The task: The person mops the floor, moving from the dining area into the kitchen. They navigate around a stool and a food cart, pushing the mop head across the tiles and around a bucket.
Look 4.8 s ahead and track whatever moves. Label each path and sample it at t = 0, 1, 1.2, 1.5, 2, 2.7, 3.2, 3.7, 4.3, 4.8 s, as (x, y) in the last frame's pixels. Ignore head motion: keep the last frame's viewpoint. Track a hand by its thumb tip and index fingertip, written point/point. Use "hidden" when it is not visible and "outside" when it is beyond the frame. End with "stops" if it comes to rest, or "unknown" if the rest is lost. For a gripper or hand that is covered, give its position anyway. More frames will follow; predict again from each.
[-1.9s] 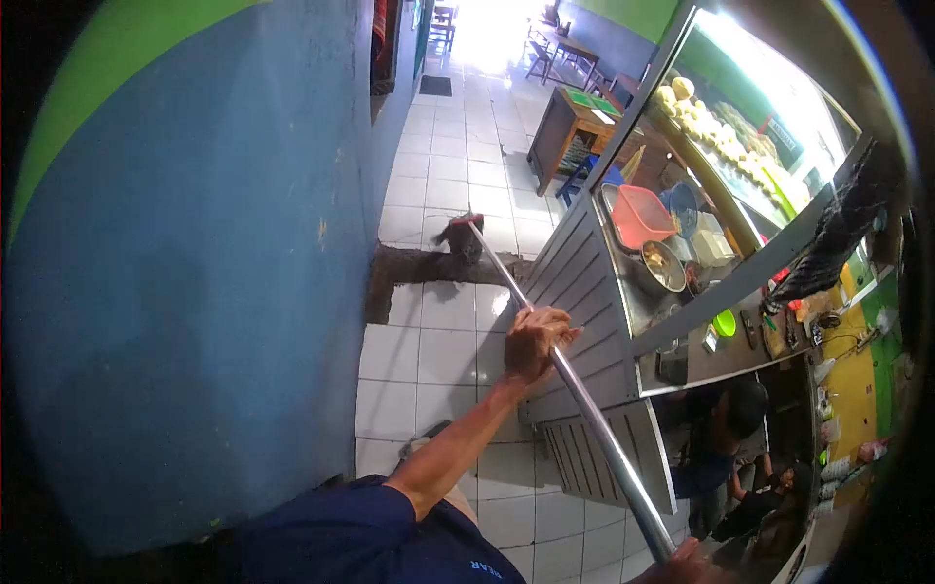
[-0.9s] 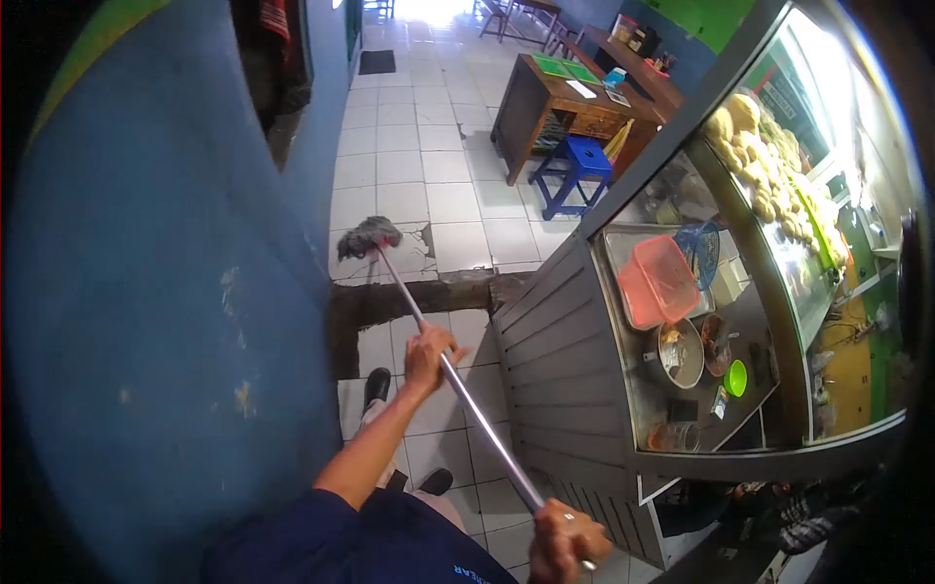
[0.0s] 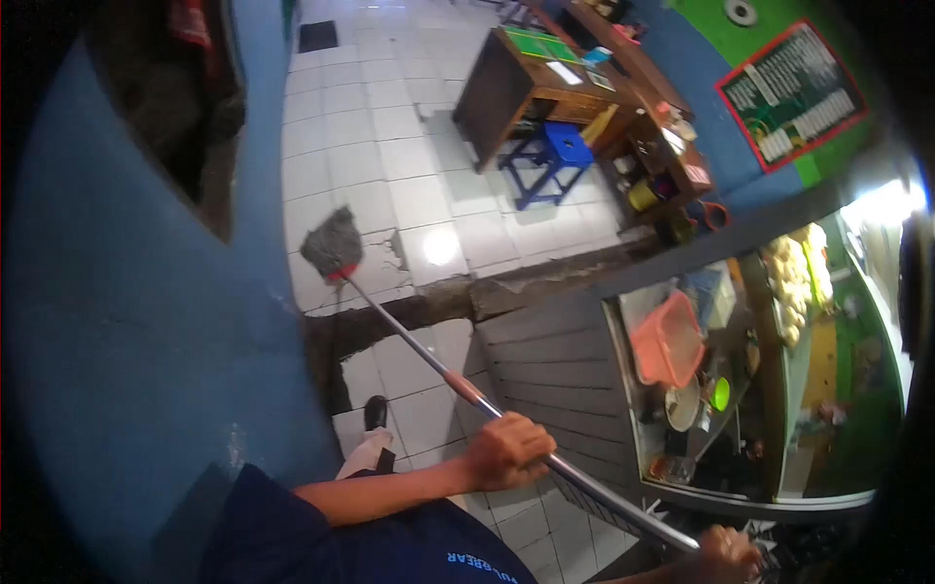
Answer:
grey string mop with metal handle: (459, 384) (348, 348) (324, 339) (300, 288) (336, 346) (384, 324) (314, 237) (464, 351) (493, 350) (459, 292)

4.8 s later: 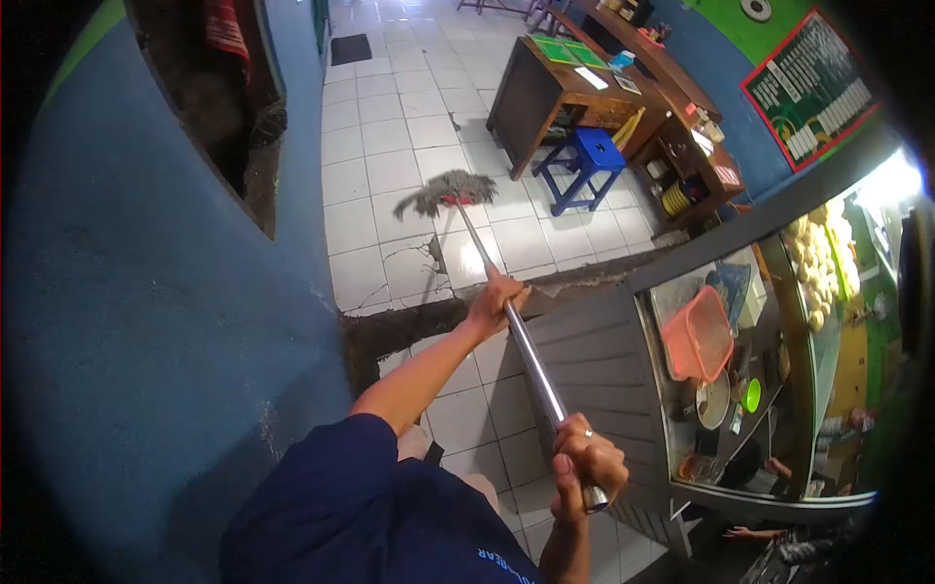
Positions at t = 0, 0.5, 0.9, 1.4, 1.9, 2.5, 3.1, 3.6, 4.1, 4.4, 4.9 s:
grey string mop with metal handle: (491, 272) (553, 366) (556, 318) (580, 319) (587, 312) (593, 247) (594, 223) (592, 220) (633, 206) (646, 172) (650, 151)
left hand: (530, 295)/(517, 306) (602, 414)/(582, 421) (595, 362)/(573, 369) (609, 367)/(589, 370) (601, 367)/(591, 367) (511, 338)/(512, 294) (381, 363)/(376, 363) (361, 378)/(361, 384) (355, 375)/(353, 379) (365, 316)/(363, 321) (404, 228)/(401, 233)

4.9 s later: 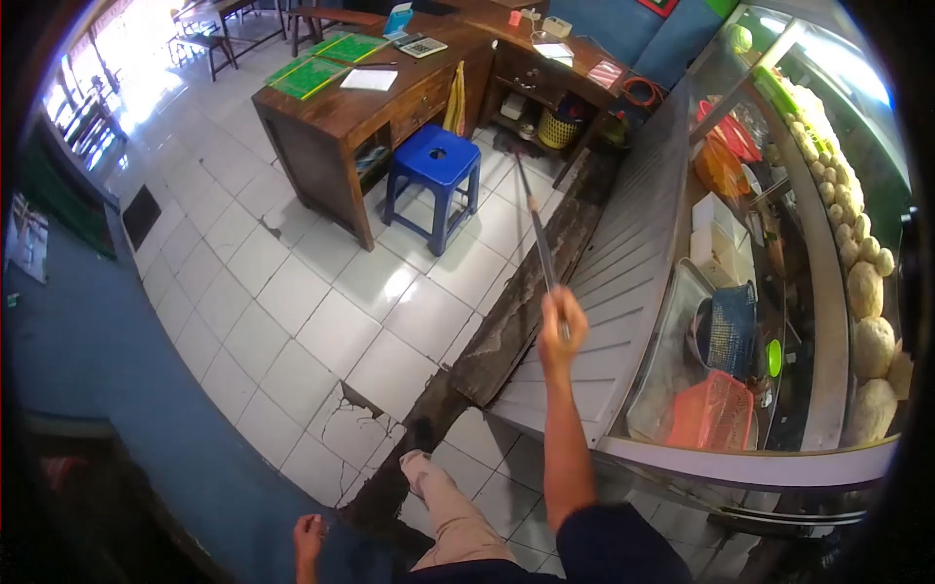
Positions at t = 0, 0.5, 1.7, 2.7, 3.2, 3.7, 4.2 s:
grey string mop with metal handle: (533, 209) (529, 194) (555, 319) outside outside outside outside
left hand: (318, 519)/(319, 520) (320, 504)/(323, 506) (365, 509)/(358, 498) outside outside outside outside
right hand: (552, 300)/(554, 311) (529, 314)/(531, 323) (544, 432)/(559, 452) unknown

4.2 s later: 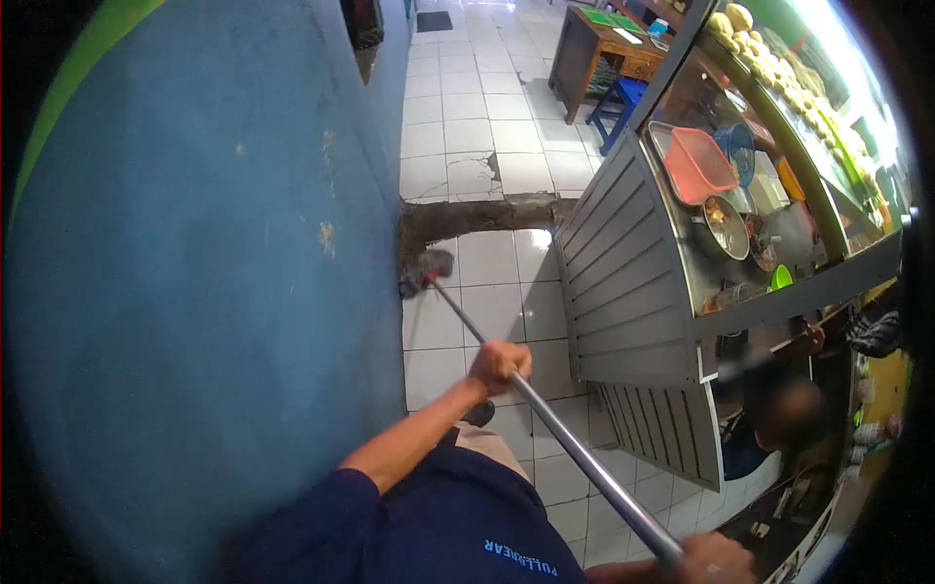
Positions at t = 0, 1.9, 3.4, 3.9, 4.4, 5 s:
grey string mop with metal handle: (481, 339) outside outside (620, 553) (644, 561) (644, 578)
left hand: (528, 367)/(515, 370) (624, 563)/(613, 560) (482, 550)/(466, 536) (617, 531)/(624, 518) (640, 540)/(633, 540) (640, 551)/(633, 549)

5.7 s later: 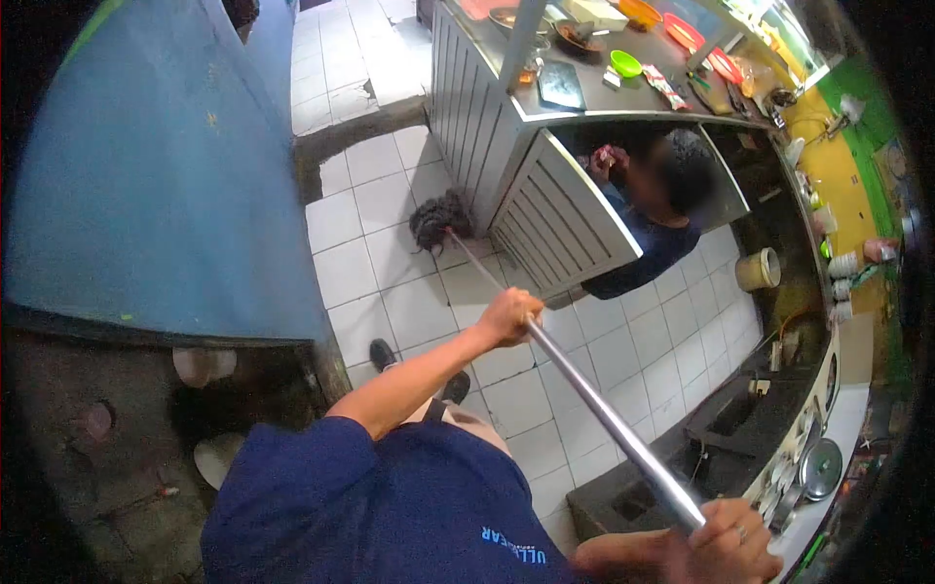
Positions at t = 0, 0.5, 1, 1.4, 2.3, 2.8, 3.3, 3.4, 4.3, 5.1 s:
grey string mop with metal handle: (500, 288) (480, 291) (443, 386) (350, 403) (341, 543) (298, 487) (395, 564) (390, 546) (429, 510) (504, 547)
left hand: (541, 326)/(532, 323) (518, 305)/(506, 307) (501, 381)/(491, 383) (432, 367)/(419, 370) (430, 510)/(422, 514) (364, 423)/(358, 428) (483, 547)/(476, 545) (477, 517)/(471, 515) (488, 469)/(482, 468) (518, 507)/(517, 506)
right hand: outside/(728, 580) (654, 570)/(673, 561) unknown

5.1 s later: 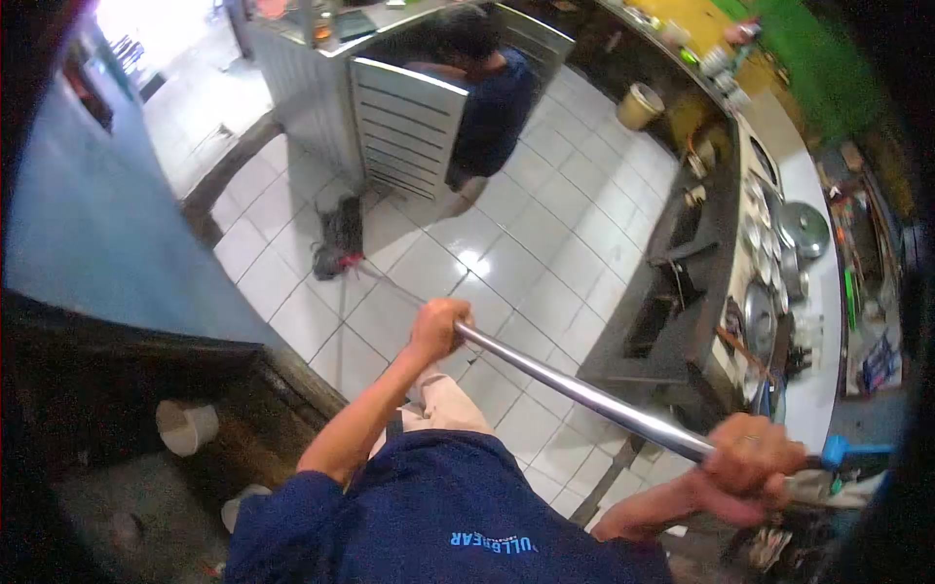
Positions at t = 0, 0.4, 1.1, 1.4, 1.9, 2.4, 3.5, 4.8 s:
grey string mop with metal handle: (418, 302) (605, 405) (726, 377) (710, 398) (716, 249) (712, 262) (703, 288) hidden
left hand: (465, 326)/(462, 323) (628, 447)/(633, 443) (689, 428)/(689, 424) (662, 457)/(668, 453) (684, 291)/(681, 287) unknown

